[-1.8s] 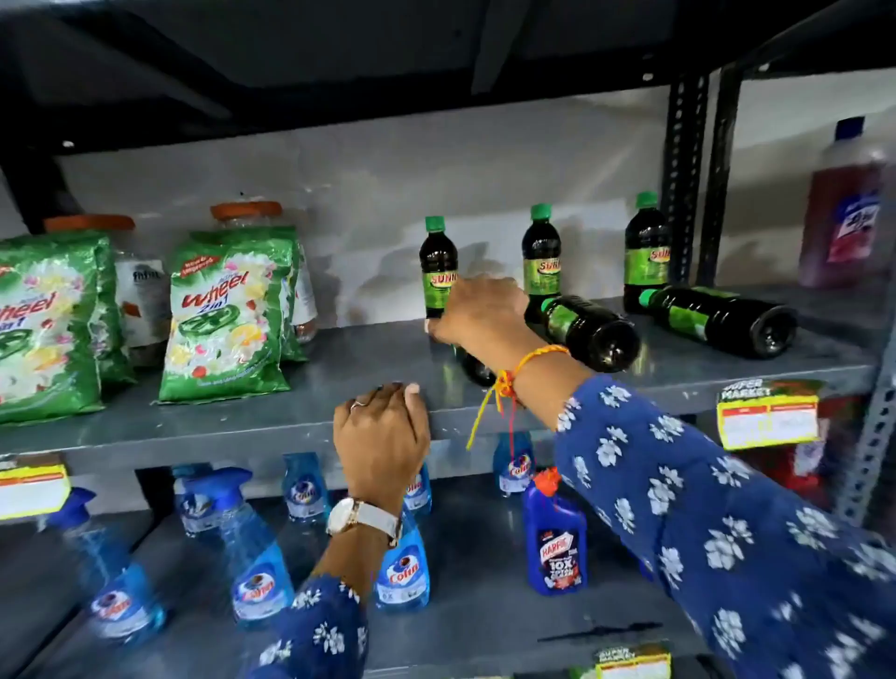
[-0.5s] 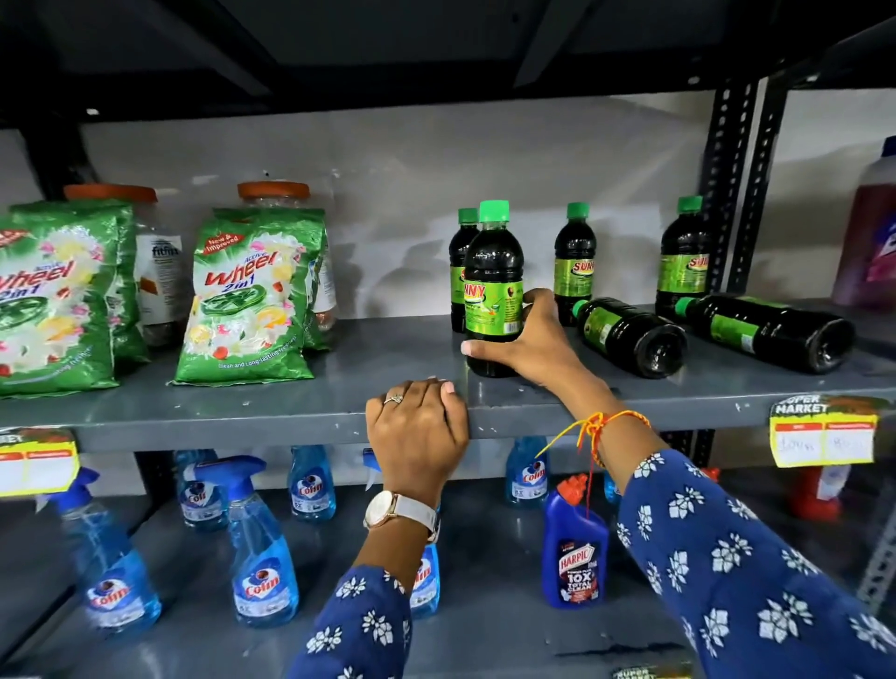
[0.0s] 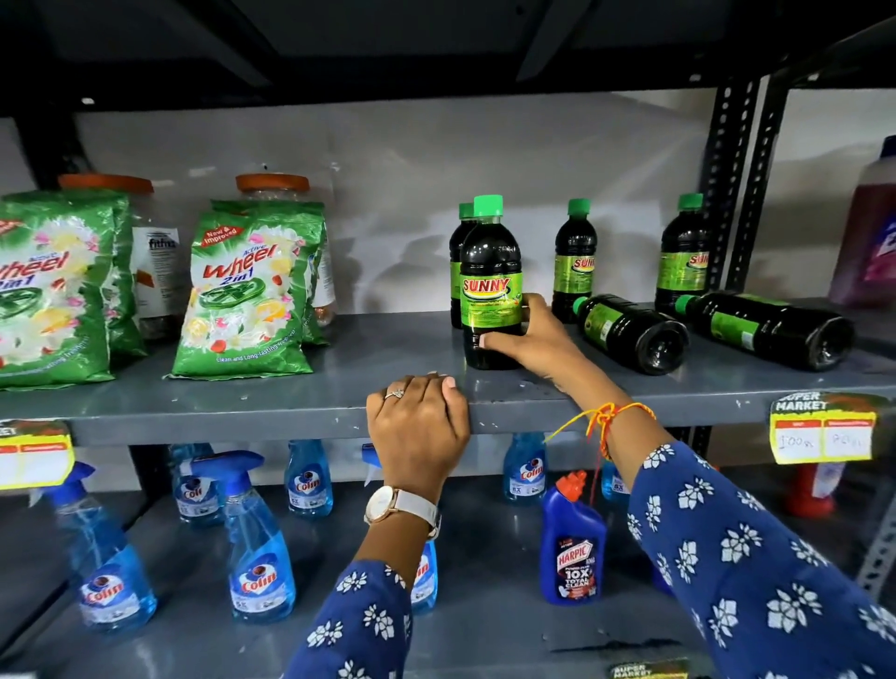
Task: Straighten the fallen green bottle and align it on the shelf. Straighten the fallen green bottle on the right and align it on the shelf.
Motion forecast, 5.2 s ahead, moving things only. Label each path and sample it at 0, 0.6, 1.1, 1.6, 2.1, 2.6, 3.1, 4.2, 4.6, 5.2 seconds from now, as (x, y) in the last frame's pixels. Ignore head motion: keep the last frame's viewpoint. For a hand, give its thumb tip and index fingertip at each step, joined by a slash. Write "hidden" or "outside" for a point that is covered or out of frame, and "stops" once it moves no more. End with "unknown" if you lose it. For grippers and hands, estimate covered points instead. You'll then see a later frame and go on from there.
dark Sunny bottle with green cap and label: (630, 333) (630, 333) (630, 333) (630, 333) (610, 315) (631, 284) (632, 283) (634, 286) (662, 294) (663, 296)
left hand: (437, 377)/(437, 395) (439, 377)/(439, 395) (439, 383)/(438, 411) (418, 368)/(420, 351) (617, 385)/(599, 381) (621, 383)/(605, 376) (621, 383)/(605, 375) (621, 385)/(605, 379) stops
right hand: (479, 338)/(507, 304) (472, 344)/(490, 320) (475, 367)/(489, 336) (570, 280)/(590, 288) (613, 329)/(626, 310) (606, 320)/(641, 303) (613, 323)/(634, 304) (622, 326)/(640, 302) (651, 341)/(660, 315) (648, 347)/(661, 318)

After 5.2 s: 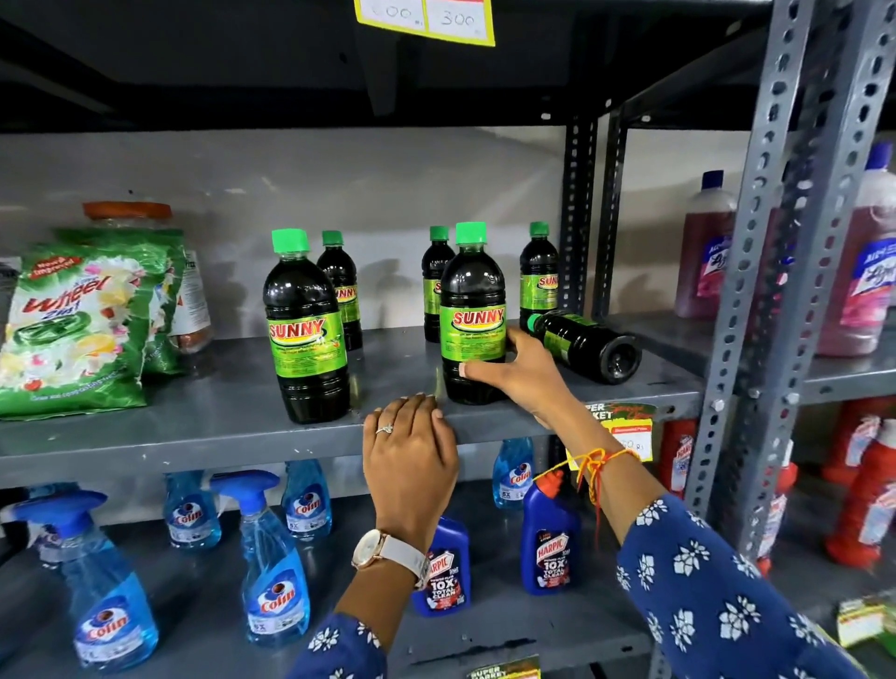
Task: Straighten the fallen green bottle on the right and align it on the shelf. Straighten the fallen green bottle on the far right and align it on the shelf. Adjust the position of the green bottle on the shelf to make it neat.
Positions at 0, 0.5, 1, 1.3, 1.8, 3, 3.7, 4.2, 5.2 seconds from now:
dark Sunny bottle with green cap and label: (584, 346) (559, 348) (573, 301) (584, 303) (572, 303) (588, 309) (607, 314) stops
left hand: (431, 412)/(429, 406) (583, 382)/(564, 386) (577, 385)/(568, 400) (575, 387)/(566, 405) (573, 393)/(564, 402) (578, 388)/(573, 412) (590, 387)/(576, 403) (309, 350)/(221, 354) (362, 387)/(308, 387)
right hand: (456, 371)/(471, 342) (569, 334)/(577, 315) (564, 322)/(580, 316) (553, 328)/(576, 314) (568, 346)/(590, 312) (582, 352)/(583, 329) (602, 360)/(606, 328) (459, 366)/(499, 313) (458, 402)/(480, 367)

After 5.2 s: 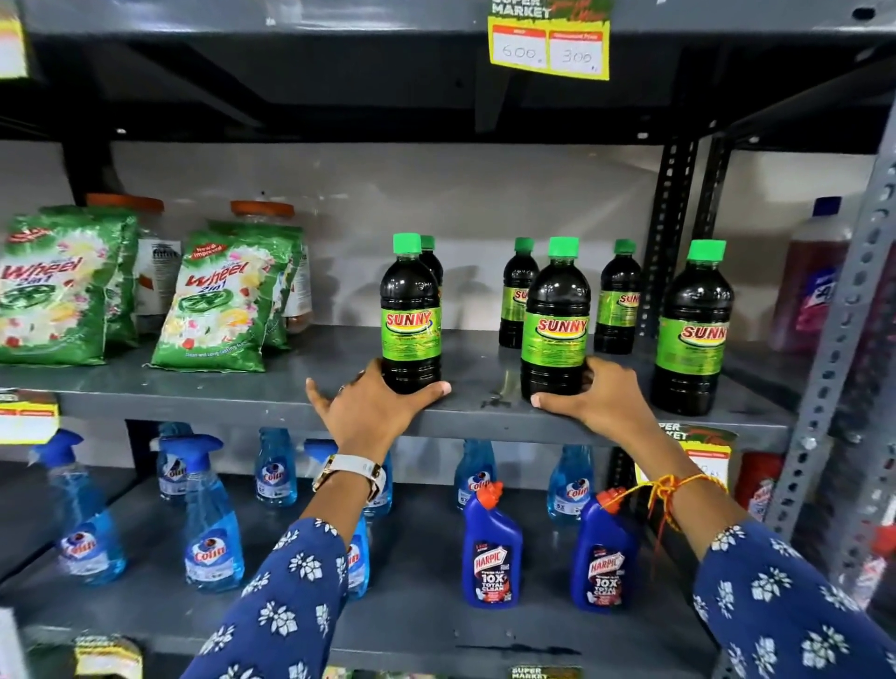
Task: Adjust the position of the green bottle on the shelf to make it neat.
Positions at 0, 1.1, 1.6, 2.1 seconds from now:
left hand: (447, 376)/(397, 372) (587, 383)/(517, 373) stops
right hand: (533, 402)/(555, 373) (674, 392)/(677, 367) (676, 389)/(683, 365) (671, 389)/(684, 368)

